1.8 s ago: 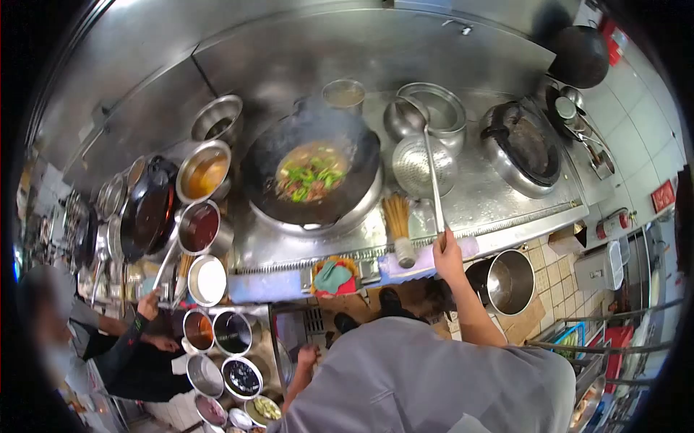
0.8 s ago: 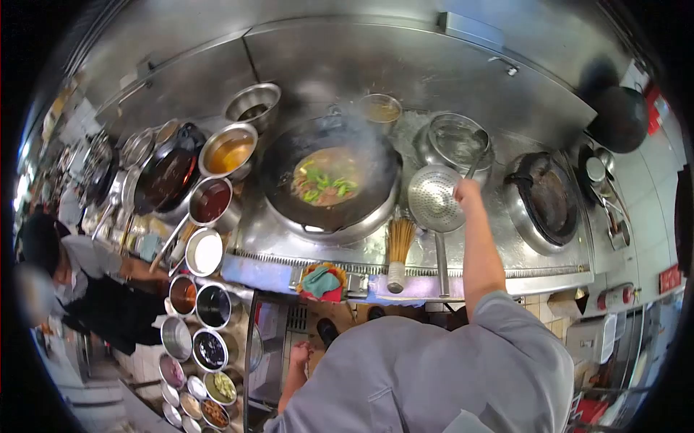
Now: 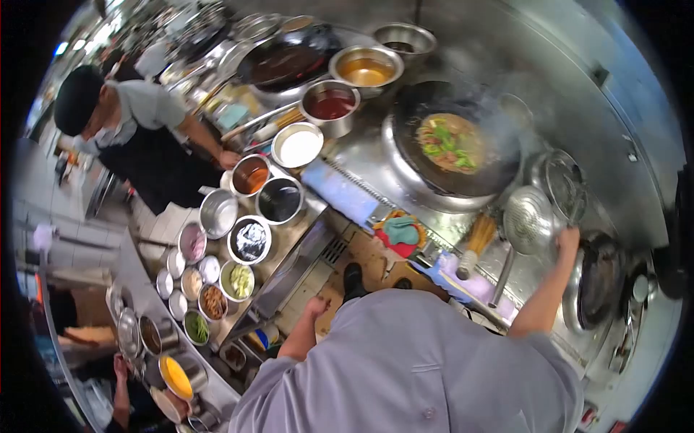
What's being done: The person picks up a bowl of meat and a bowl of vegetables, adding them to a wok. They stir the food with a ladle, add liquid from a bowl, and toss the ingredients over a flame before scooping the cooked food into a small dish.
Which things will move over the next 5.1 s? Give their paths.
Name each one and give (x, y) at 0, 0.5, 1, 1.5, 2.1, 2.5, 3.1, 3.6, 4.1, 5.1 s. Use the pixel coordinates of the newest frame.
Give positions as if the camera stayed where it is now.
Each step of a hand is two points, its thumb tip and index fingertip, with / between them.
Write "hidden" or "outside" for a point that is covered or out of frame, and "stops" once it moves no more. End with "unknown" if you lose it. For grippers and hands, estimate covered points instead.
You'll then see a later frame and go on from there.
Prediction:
long steel ladle with wooden grip: (568, 197) (543, 165) (455, 147) (309, 153) (311, 170) (306, 171) (332, 160) (472, 167) (479, 159) (479, 155)
green cloth: (400, 229) (400, 229) (400, 229) (400, 229) (400, 229) (400, 229) (400, 229) (409, 235) (407, 233) (396, 192)
left hand: (329, 298)/(329, 306) (301, 176)/(296, 186) (284, 164)/(259, 147) (297, 167)/(271, 151) (296, 168)/(271, 152) (295, 168)/(270, 152) (289, 182)/(274, 174) (410, 249)/(413, 217) (416, 244)/(417, 224) (400, 168)/(407, 188)
right hand: (563, 228)/(561, 226) (526, 240)/(524, 232) (439, 238)/(446, 223) (349, 225)/(354, 203) (346, 244)/(352, 222) (335, 243)/(340, 225) (388, 235)/(370, 223) (465, 241)/(480, 220) (465, 225)/(476, 207) (461, 221)/(476, 203)

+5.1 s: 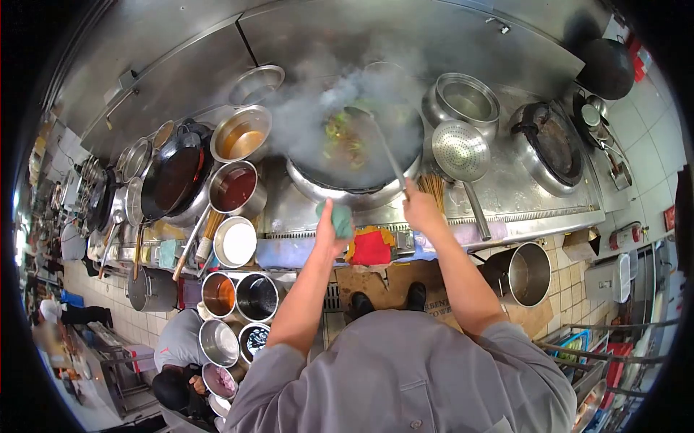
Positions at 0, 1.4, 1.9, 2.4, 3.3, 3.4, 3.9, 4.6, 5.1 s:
long steel ladle with wooden grip: (381, 139) (388, 175) (412, 203) (379, 147) (386, 180) (393, 189) (367, 162) (388, 171) (395, 170)
black wok: (354, 135) (357, 141) (355, 144) (358, 165) (352, 151) (348, 141) (351, 137) (355, 132) (356, 141)
green cloth: (339, 220) (361, 196) (367, 210) (371, 243) (362, 210) (358, 195) (345, 269) (358, 190) (366, 203)
left hand: (327, 200)/(345, 211) (359, 182)/(365, 187) (368, 196)/(373, 199) (376, 226)/(379, 230) (363, 200)/(366, 201) (358, 181)/(362, 184) (346, 258)/(353, 260) (361, 176)/(365, 181) (365, 191)/(373, 195)
right hand: (407, 202)/(408, 178) (462, 244)/(457, 215) (501, 278)/(491, 246) (441, 213)/(434, 190) (458, 252)/(451, 222) (473, 257)/(465, 229) (430, 216)/(423, 193) (456, 241)/(453, 216) (474, 222)/(461, 197)

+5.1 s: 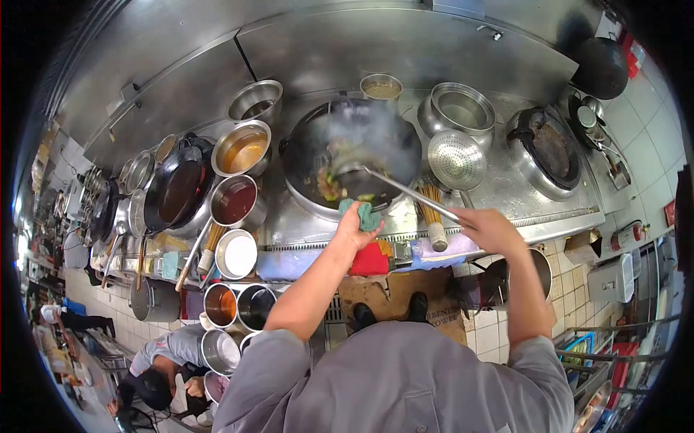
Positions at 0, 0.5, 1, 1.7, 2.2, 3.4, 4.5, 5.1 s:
long steel ladle with wooden grip: (388, 182) (396, 197) (380, 162) (384, 134) (405, 156) (373, 162) (422, 162) (368, 208)
black wok: (351, 155) (351, 164) (356, 178) (352, 151) (352, 151) (357, 182) (359, 161) (347, 169)
green cloth: (363, 214) (363, 225) (371, 255) (364, 296) (341, 305) (367, 261) (377, 239) (344, 244)
left hand: (361, 204)/(368, 207) (362, 211)/(369, 213) (375, 236)/(377, 239) (367, 285)/(372, 290) (338, 298)/(343, 298) (373, 248)/(375, 249) (379, 233)/(373, 227) (351, 228)/(355, 238)
right hand: (467, 230)/(453, 206) (499, 257)/(485, 231) (447, 226)/(440, 205) (407, 174)/(404, 176) (462, 193)/(455, 180) (437, 227)/(429, 205) (451, 241)/(457, 227) (402, 263)/(398, 257)

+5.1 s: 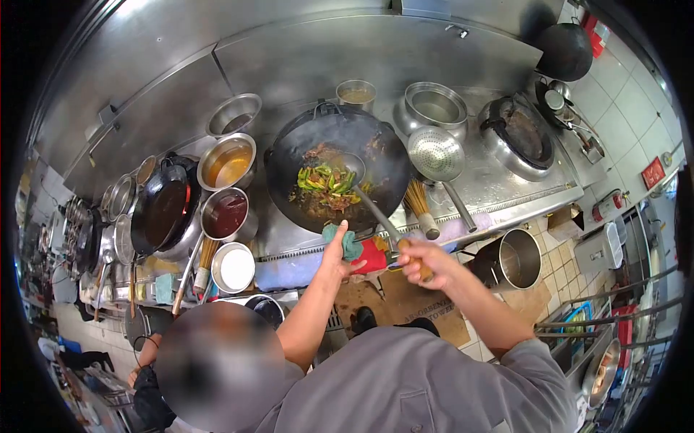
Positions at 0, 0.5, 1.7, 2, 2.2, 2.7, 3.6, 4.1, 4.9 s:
long steel ladle with wooden grip: (367, 201) (387, 239) outside outside outside (540, 385) (530, 344) (538, 396) outside
black wok: (337, 170) (343, 170) (542, 372) (535, 372) (536, 367) (538, 351) (519, 343) (516, 341) (509, 348)
green cloth: (344, 241) (348, 243) (519, 345) (515, 339) (515, 336) (509, 332) (492, 333) (493, 320) (491, 327)
left hand: (349, 224)/(353, 234) (352, 234)/(357, 238) (522, 349)/(517, 351) (518, 344)/(513, 345) (518, 343)/(513, 343) (514, 338)/(509, 337) (496, 338)/(494, 336) (496, 326)/(492, 327) (497, 330)/(493, 332)
right hand: (405, 248)/(400, 244) (385, 282)/(385, 281) outside outside outside (498, 396)/(499, 400) (491, 384)/(494, 374) (497, 419)/(498, 412) outside

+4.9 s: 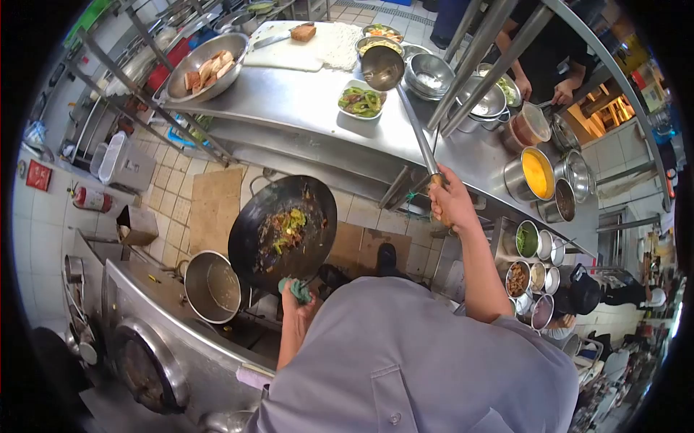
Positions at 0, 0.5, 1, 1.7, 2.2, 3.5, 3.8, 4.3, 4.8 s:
long steel ladle with wooden grip: (406, 104) (312, 171) (313, 192) (284, 248) (304, 198) (299, 247) (290, 253) (315, 217) (296, 253)
black wok: (283, 234) (280, 219) (281, 224) (274, 223) (281, 226) (279, 232) (281, 234) (277, 232) (285, 233)
right hand: (433, 187)/(436, 167) (372, 225)/(367, 204) (363, 243)/(355, 219) (353, 260)/(341, 258) (347, 251)/(344, 227) (351, 271)/(344, 266) (370, 266)/(357, 266) (367, 265)/(363, 247) (368, 266)/(357, 268)

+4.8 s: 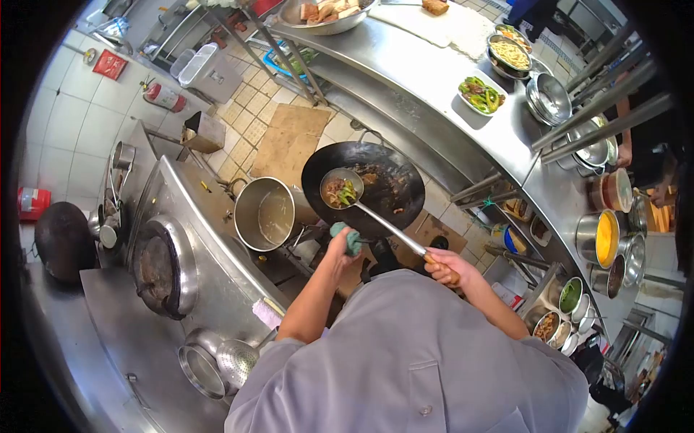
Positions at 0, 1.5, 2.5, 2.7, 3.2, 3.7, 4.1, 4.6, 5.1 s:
long steel ladle with wooden grip: (371, 213) (501, 123) (517, 106) (523, 103) (414, 161) (364, 205) (484, 115) (543, 111) (494, 101)
black wok: (363, 189) (356, 187) (359, 187) (360, 184) (357, 178) (356, 176) (383, 197) (394, 226) (280, 341)
green cloth: (348, 238) (347, 236) (349, 234) (353, 235) (346, 235) (356, 224) (372, 259) (408, 299) (351, 395)
left hand: (352, 228)/(352, 231) (346, 221)/(350, 226) (349, 220)/(355, 225) (352, 224)/(357, 228) (349, 226)/(350, 230) (359, 218)/(356, 216) (373, 246)/(377, 250) (398, 289)/(405, 290) (334, 394)/(346, 387)
right hand: (434, 255)/(422, 252) (508, 221)/(516, 194) (513, 211)/(530, 187) (515, 209)/(529, 188) (470, 240)/(469, 217) (430, 248)/(421, 241) (521, 242)/(525, 208) (565, 218)/(568, 195) (524, 192)/(502, 182)

